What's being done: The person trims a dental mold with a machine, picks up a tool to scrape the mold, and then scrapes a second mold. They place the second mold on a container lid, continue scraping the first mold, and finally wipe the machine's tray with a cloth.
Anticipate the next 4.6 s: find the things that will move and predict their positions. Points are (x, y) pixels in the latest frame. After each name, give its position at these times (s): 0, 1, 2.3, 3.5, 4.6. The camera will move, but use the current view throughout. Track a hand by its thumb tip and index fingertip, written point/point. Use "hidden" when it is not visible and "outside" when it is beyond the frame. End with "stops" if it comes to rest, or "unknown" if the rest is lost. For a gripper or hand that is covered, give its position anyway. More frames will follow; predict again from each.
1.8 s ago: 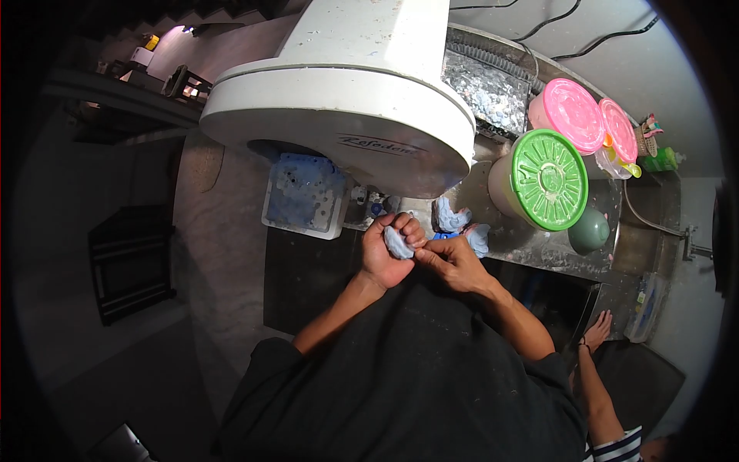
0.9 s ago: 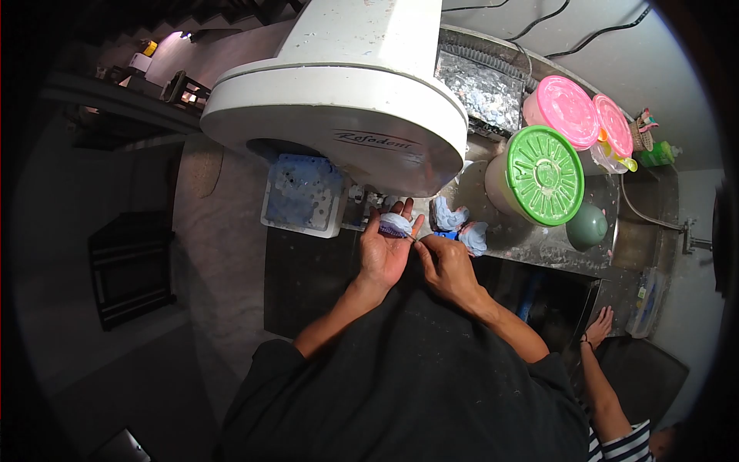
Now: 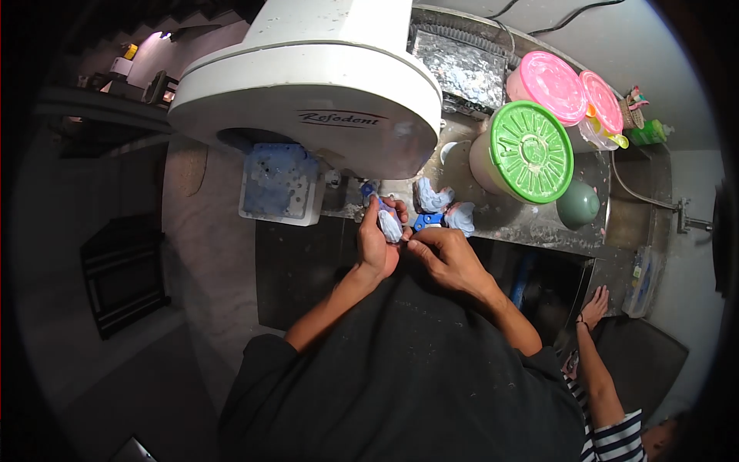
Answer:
pale blue plaster dental cast: (389, 226) (432, 234) (443, 220) (445, 231) (398, 220)
blue tray with orange dental impression: (382, 209) (436, 216) (448, 205) (454, 216) (397, 210)
thin metal scraping tool: (406, 241) hidden hidden hidden (429, 227)
left hand: (370, 198)/(388, 205) (436, 207)/(446, 223) (442, 194)/(466, 206) (451, 203)/(471, 212) (389, 193)/(396, 197)
right hand: (412, 244)/(418, 247) (443, 231)/(454, 244) (457, 220)/(470, 229) (459, 227)/(468, 235) (436, 234)/(442, 233)

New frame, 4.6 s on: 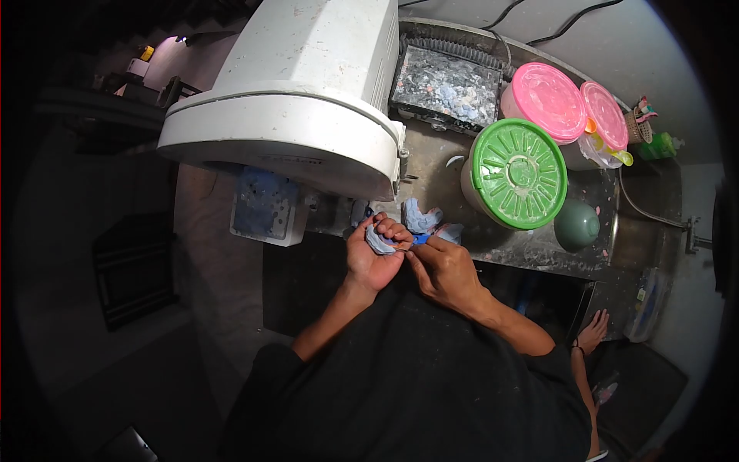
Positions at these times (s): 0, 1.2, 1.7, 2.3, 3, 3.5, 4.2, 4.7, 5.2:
pale blue plaster dental cast: (378, 243) (375, 242) (376, 244) (380, 244) (383, 228) (387, 222) (381, 217) (378, 221) (368, 247)
blue tray with orange dental impression: (376, 232) (373, 229) (375, 232) (385, 233) (378, 236) (381, 231) (375, 230) (372, 234) (358, 234)
thin metal scraping tool: (405, 252) (403, 248) (403, 250) (408, 258) (415, 251) (399, 243) (396, 238) (395, 239) (388, 264)
left hand: (370, 215)/(375, 220) (369, 216)/(375, 220) (371, 218)/(375, 223) (373, 213)/(382, 222) (363, 216)/(382, 208) (365, 217)/(374, 213) (359, 224)/(362, 215) (349, 216)/(361, 213) (335, 225)/(362, 225)
right hand: (411, 259)/(418, 257) (423, 267)/(412, 255) (419, 267)/(411, 250) (415, 266)/(419, 267) (421, 256)/(421, 259) (410, 254)/(409, 252) (403, 247)/(400, 240) (404, 248)/(402, 242) (398, 272)/(397, 266)

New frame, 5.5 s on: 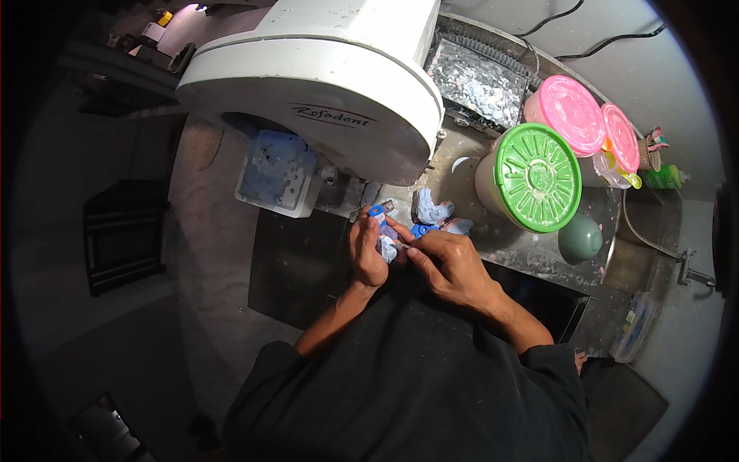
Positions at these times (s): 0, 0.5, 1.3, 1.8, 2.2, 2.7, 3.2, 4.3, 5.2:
pale blue plaster dental cast: (387, 248) (389, 249) (399, 258) (397, 262) (388, 280) (349, 279) (321, 272) (325, 255) (323, 259)
blue tray with orange dental impression: (382, 226) (394, 234) (405, 233) (411, 237) (398, 253) (358, 258) (333, 252) (333, 236) (332, 238)
thin metal scraping tool: (403, 246) hidden hidden hidden hidden hidden (379, 250) (369, 247) hidden
left hand: (365, 217)/(390, 224) (368, 224)/(393, 228) (403, 221)/(412, 238) (408, 225)/(413, 249) (398, 248)/(401, 264) (358, 243)/(359, 257) (335, 242)/(337, 254) (326, 228)/(336, 238) (325, 223)/(337, 244)
right hand: (411, 255)/(413, 251) (409, 245)/(424, 252) (418, 253)/(430, 256) (420, 255)/(428, 254) (406, 273)/(416, 273) (366, 269)/(375, 267) (341, 262)/(353, 264) (335, 250)/(351, 251) (338, 251)/(351, 255)

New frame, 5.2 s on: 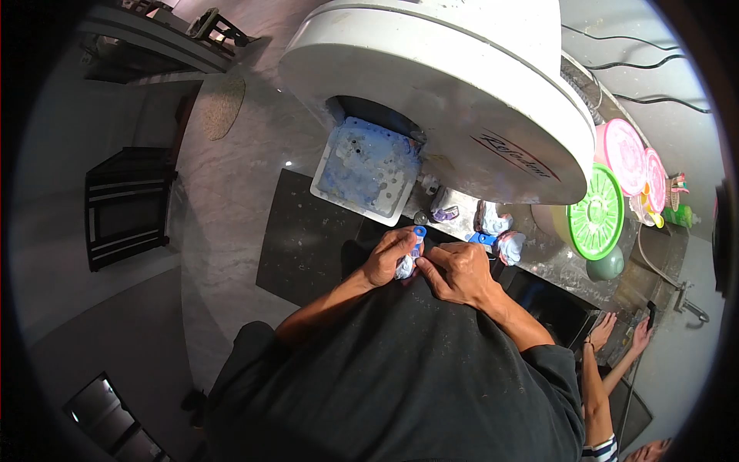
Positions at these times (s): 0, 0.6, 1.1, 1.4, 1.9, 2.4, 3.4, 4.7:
pale blue plaster dental cast: (404, 268) (406, 271) (406, 270) (410, 266) (410, 260) (410, 261) (422, 227) (424, 220)
blue tray with orange dental impression: (416, 247) (419, 249) (420, 249) (420, 244) (419, 238) (422, 239) (413, 224) (416, 226)
left hand: (412, 232)/(418, 253) (415, 235)/(420, 255) (417, 235)/(422, 255) (418, 232)/(424, 254) (413, 224)/(422, 248) (419, 224)/(426, 250) (409, 199)/(428, 209) (406, 202)/(426, 206)
right hand: (423, 262)/(434, 265) (424, 266)/(435, 267) (425, 266)/(435, 266) (426, 262)/(436, 262) (422, 257)/(432, 257) (425, 258)/(437, 260) (459, 249)/(464, 255) (447, 249)/(450, 255)

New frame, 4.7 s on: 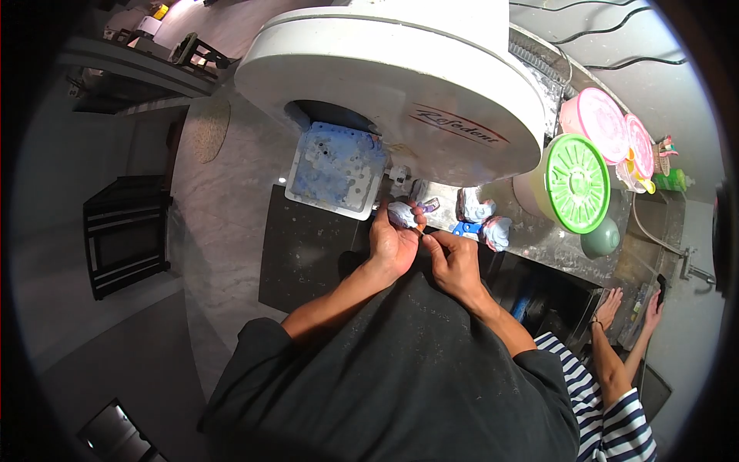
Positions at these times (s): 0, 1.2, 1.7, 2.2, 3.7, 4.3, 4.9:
pale blue plaster dental cast: (402, 214) (400, 207) (401, 203) (400, 204) (405, 205) (414, 211) (418, 210)
blue tray with orange dental impression: (395, 221) (394, 214) (395, 211) (395, 212) (401, 213) (408, 218) (413, 218)
right hand: (426, 239)/(431, 245) (424, 235)/(428, 238) (421, 229)/(424, 233) (426, 234)/(423, 231) (425, 232)/(428, 237) (441, 241)/(441, 237) (440, 239)/(441, 235)

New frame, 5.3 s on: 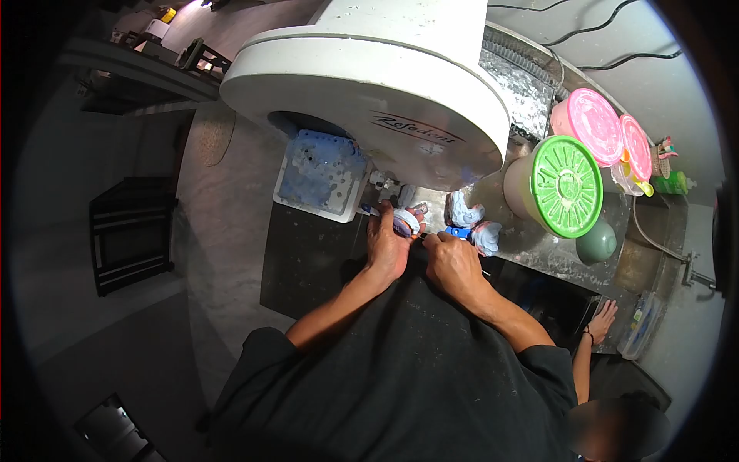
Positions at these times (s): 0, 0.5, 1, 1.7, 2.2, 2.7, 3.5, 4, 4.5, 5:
pale blue plaster dental cast: (406, 219) (408, 220) (414, 236) (416, 232) (412, 231) (425, 232) (537, 223) (579, 189) (580, 190) (585, 197)
blue tray with orange dental impression: (401, 228) (400, 226) (400, 220) (404, 220) (398, 220) (400, 233) (452, 258) (572, 169) (572, 177) (566, 179)
thin metal scraping tool: (424, 236) (426, 215) (433, 234) (441, 222) (441, 221) (451, 226) (559, 236) (592, 207) (598, 213) (558, 245)
left hand: (382, 201)/(397, 204) (378, 201)/(401, 202) (400, 211)/(410, 226) (402, 209)/(410, 222) (396, 209)/(404, 220) (384, 199)/(405, 215) (466, 243)/(468, 242) (576, 183)/(570, 162) (573, 195)/(575, 165) (435, 228)/(434, 224)
right hand: (432, 252)/(432, 246) (415, 239)/(423, 214) (417, 254)/(423, 243) (421, 248)/(426, 242) (416, 248)/(421, 240) (434, 237)/(427, 233) (536, 235)/(532, 222) (579, 195)/(584, 191) (583, 200)/(587, 195) (557, 257)/(555, 239)

